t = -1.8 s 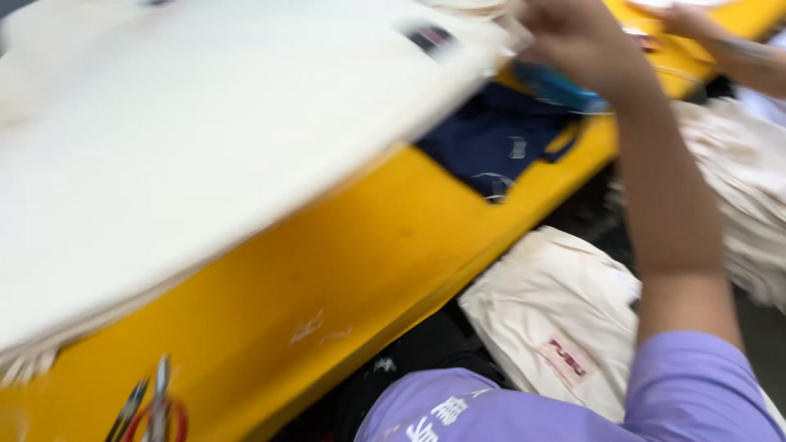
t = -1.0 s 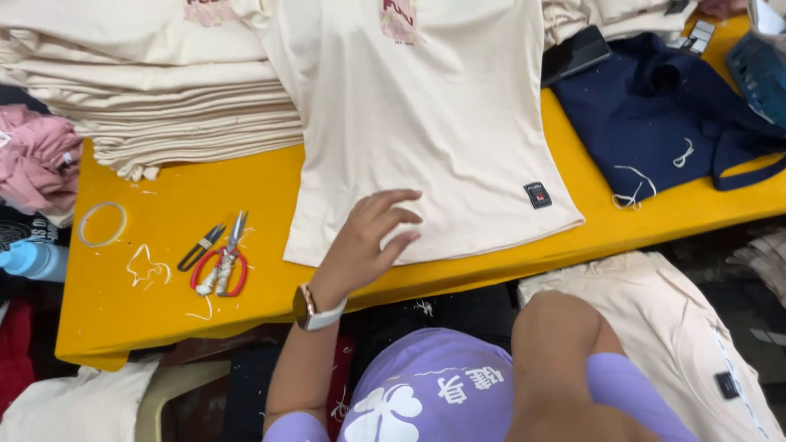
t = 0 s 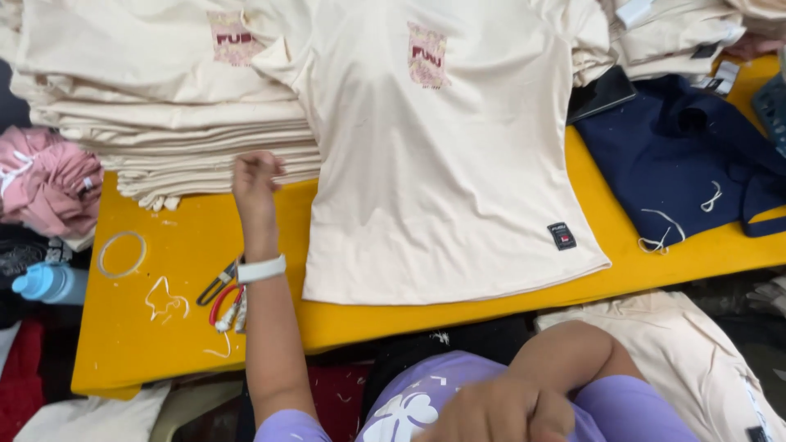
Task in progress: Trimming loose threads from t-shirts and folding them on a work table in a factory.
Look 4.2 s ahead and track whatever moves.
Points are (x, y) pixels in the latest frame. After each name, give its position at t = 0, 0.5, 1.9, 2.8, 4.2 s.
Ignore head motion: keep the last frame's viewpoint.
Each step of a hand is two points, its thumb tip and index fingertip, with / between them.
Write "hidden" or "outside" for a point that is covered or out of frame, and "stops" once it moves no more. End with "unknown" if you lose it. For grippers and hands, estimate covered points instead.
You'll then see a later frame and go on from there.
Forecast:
cream FUBU t-shirt: (440, 141) (438, 161) (64, 402) outside (238, 45)
left hand: (268, 153)/(262, 158) (313, 263)/(299, 263) (78, 333)/(51, 328) outside (103, 76)/(82, 120)
right hand: outside (589, 243)/(606, 247) (278, 235)/(263, 209) outside (583, 193)/(587, 178)

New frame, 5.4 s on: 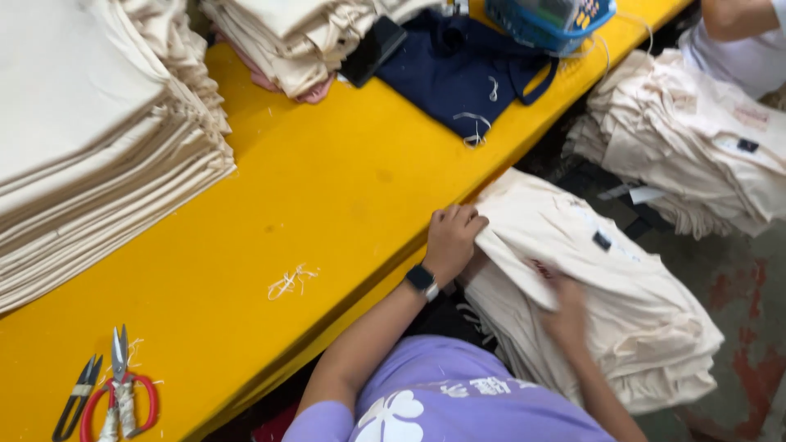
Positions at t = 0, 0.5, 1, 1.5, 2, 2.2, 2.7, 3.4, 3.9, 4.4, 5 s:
cream FUBU t-shirt: (589, 270) (314, 259) (301, 200) (334, 230) (324, 224) (322, 222) (329, 225) (315, 222) (326, 216) stops
black thread snips: (79, 397) (79, 397) (79, 397) (79, 397) (79, 397) (79, 397) (87, 376) (248, 239) (258, 238) (262, 238) (267, 241)
left hand: (474, 230)/(483, 226) (97, 242)/(109, 212) (142, 411)/(149, 408) (163, 232)/(162, 232) (155, 220)/(175, 220) (140, 224)/(168, 224) (91, 361)/(70, 369) (264, 239)/(254, 237) (268, 240)/(261, 242) (271, 240)/(265, 242) (276, 246)/(269, 244)
right hand: (552, 302)/(553, 285) (554, 99)/(538, 91) (502, 192)/(497, 192) (241, 200)/(236, 182) (274, 221)/(262, 170) (276, 223)/(264, 173) (278, 222)/(258, 182) (282, 244)/(273, 220) (293, 246)/(284, 225) (289, 244)/(275, 225) (276, 227)/(262, 228)

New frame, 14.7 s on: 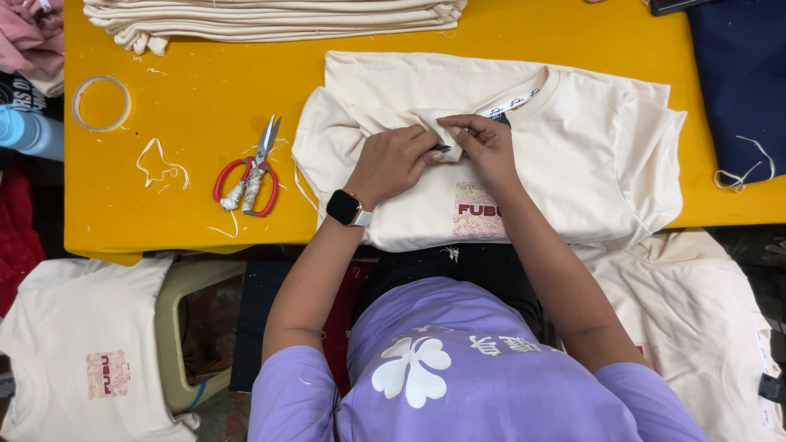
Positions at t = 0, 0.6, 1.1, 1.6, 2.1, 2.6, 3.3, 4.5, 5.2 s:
cream FUBU t-shirt: (504, 157) (502, 158) (504, 159) (502, 157) (504, 157) (501, 157) (503, 154) (487, 163) (488, 159)
black thread snips: (438, 147) (435, 146) (439, 147) (434, 144) (431, 140) (432, 142) (431, 131) (197, 100) (197, 100)
left hand: (440, 153)/(435, 146) (439, 151)/(432, 145) (442, 152)/(432, 146) (441, 147)/(431, 145) (439, 150)/(427, 141) (440, 154)/(425, 141) (426, 139)/(420, 128) (433, 161)/(433, 134) (395, 204)/(390, 184)
right hand: (453, 128)/(442, 120) (451, 129)/(441, 120) (452, 129)/(442, 120) (450, 130)/(440, 121) (449, 130)/(439, 120) (450, 129)/(441, 120) (451, 128)/(441, 119) (568, 119)/(576, 100) (576, 201)/(600, 210)

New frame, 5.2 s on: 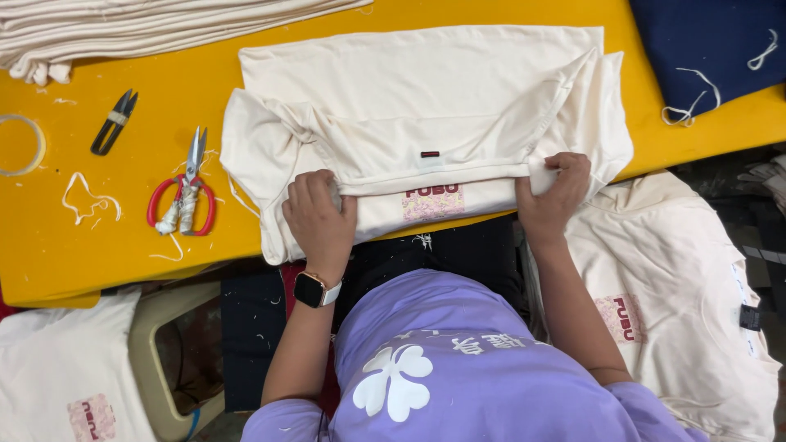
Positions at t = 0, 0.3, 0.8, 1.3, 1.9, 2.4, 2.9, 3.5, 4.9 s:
left hand: (342, 198)/(330, 179) (335, 196)/(328, 180) (328, 168)/(322, 154) (296, 130)/(311, 123) (285, 137)/(297, 134) (242, 126)/(257, 123) (247, 131)/(259, 129) (454, 168)/(460, 165) (464, 172)/(465, 173)
right hand: (526, 164)/(550, 169) (524, 164)/(548, 167) (536, 154)/(541, 142) (554, 116)/(555, 109) (533, 158)/(553, 123) (512, 168)/(515, 139) (513, 166)/(519, 151) (481, 174)/(485, 159) (466, 184)/(475, 181)

